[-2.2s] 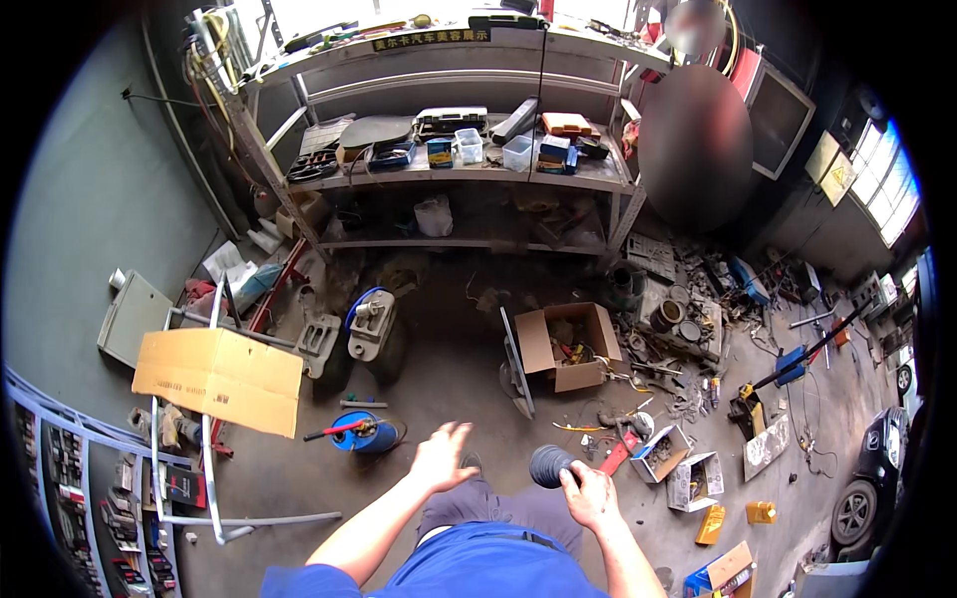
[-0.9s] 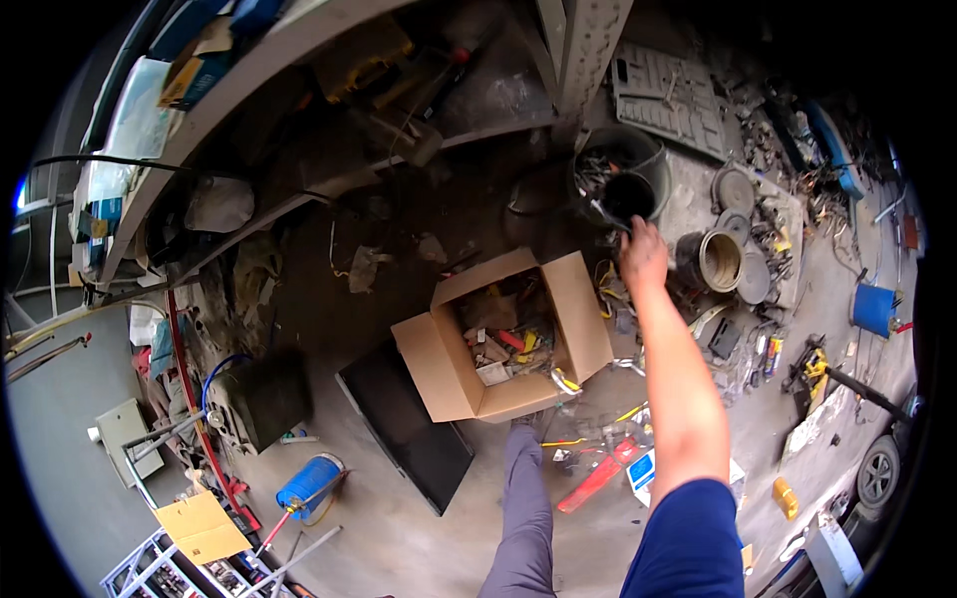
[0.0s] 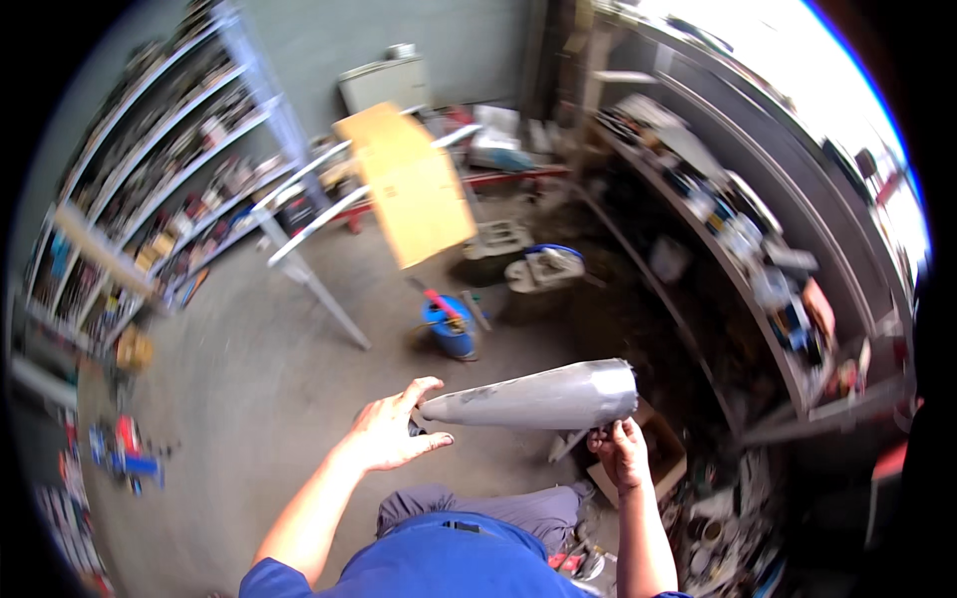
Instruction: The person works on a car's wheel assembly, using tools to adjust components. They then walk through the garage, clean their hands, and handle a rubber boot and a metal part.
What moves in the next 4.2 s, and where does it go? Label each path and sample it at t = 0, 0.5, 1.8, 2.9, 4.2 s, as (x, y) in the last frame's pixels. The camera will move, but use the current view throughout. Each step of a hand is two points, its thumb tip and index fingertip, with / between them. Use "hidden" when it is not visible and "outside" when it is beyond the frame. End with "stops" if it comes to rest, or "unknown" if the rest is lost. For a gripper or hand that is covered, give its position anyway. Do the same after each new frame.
black ribbed rubber boot: (430, 515) (243, 527) (138, 536) (123, 589) (117, 585)
long grey plastic cone: (541, 398) (236, 431) (132, 490) (111, 575) (111, 573)
left hand: (452, 441)/(436, 389) (256, 492)/(248, 479) (136, 517)/(133, 516) (121, 587)/(122, 591) (114, 578)/(118, 583)
right hand: (616, 421)/(606, 418) (254, 419)/(267, 410) (155, 435)/(156, 422) (83, 552)/(79, 553) (105, 509)/(108, 509)

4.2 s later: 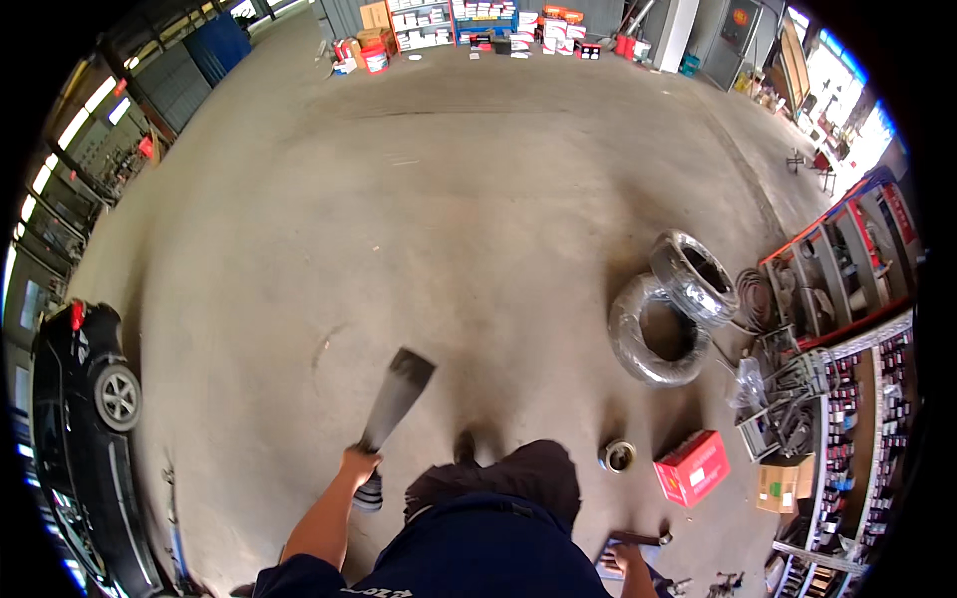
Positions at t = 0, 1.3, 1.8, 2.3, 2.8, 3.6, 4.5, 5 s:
black ribbed rubber boot: (368, 492) hidden hidden hidden hidden hidden (777, 83) (782, 84)
long grey plastic cone: (395, 399) (669, 99) (697, 104) (749, 111) (756, 102) (775, 97) (782, 88) (784, 88)
left hand: (383, 456)/(374, 452) (649, 96)/(644, 94) (686, 102)/(681, 103) (736, 104)/(732, 103) (749, 97)/(746, 97) (770, 94)/(767, 93) (780, 85)/(777, 84) (783, 86)/(781, 85)
right hand: (612, 545)/(610, 545) (732, 212)/(729, 217) (781, 160)/(779, 165) (779, 175)/(778, 178) (812, 159)/(810, 161) (804, 141)/(803, 141) (805, 122)/(805, 122) (819, 115)/(819, 116)

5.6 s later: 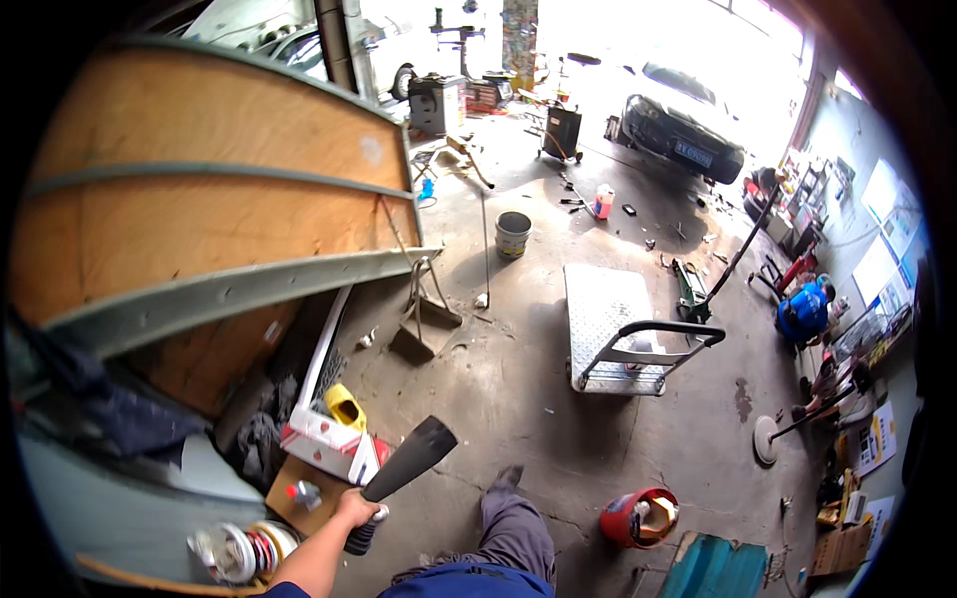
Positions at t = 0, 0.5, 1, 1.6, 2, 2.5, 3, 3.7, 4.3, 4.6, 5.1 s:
black ribbed rubber boot: (360, 535) (479, 301) (565, 186) (556, 146) (600, 137) (620, 121) hidden hidden (468, 85) (441, 93) (400, 97)
long grey plastic cone: (408, 460) (540, 252) (621, 158) (651, 135) (656, 139) (653, 134) (593, 106) (523, 82) (456, 83) (427, 91) (386, 94)
left hand: (379, 508)/(371, 502) (502, 283)/(497, 280) (591, 179)/(587, 183) (550, 132)/(559, 138) (596, 131)/(603, 135) (630, 121)/(627, 123) (607, 109)/(593, 114) (532, 88)/(523, 93) (465, 83)/(464, 88) (435, 91)/(436, 96) (392, 94)/(395, 99)
right hand: outside (587, 321)/(588, 324) (594, 157)/(596, 159) (640, 135)/(646, 143) (652, 138)/(651, 144) (655, 135)/(650, 139) (597, 108)/(593, 113) (527, 84)/(522, 90) (489, 83)/(488, 84) (492, 97)/(491, 97) (474, 109)/(476, 113)

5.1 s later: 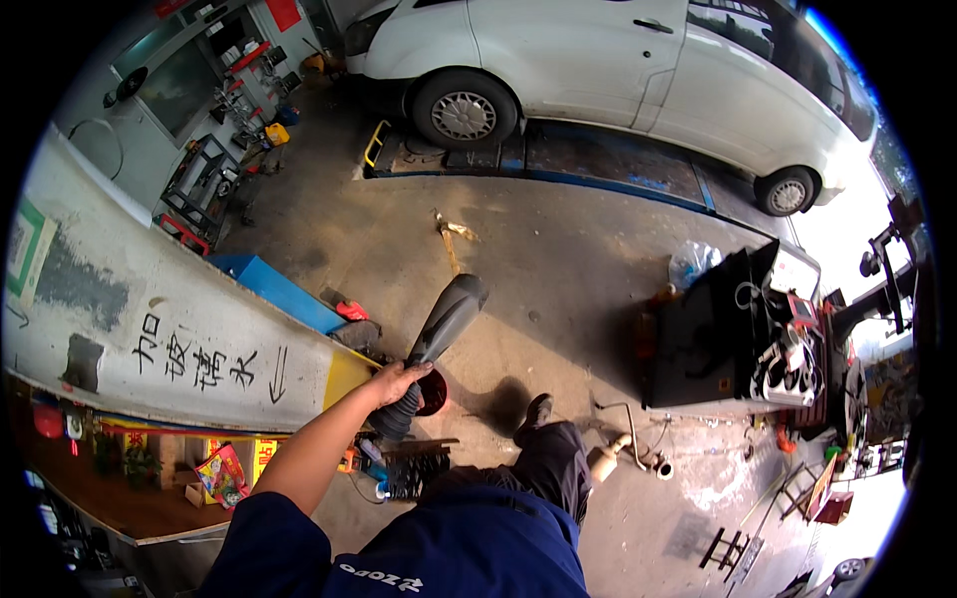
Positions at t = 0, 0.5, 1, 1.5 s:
long grey plastic cone: (446, 320) (383, 342) (342, 252) (286, 190)
left hand: (426, 362)/(417, 381) (390, 358)/(384, 389) (353, 254)/(352, 280) (293, 191)/(294, 208)
right hand: (563, 566)/(563, 566) (655, 300)/(655, 301) (526, 199)/(527, 204) (440, 140)/(443, 142)

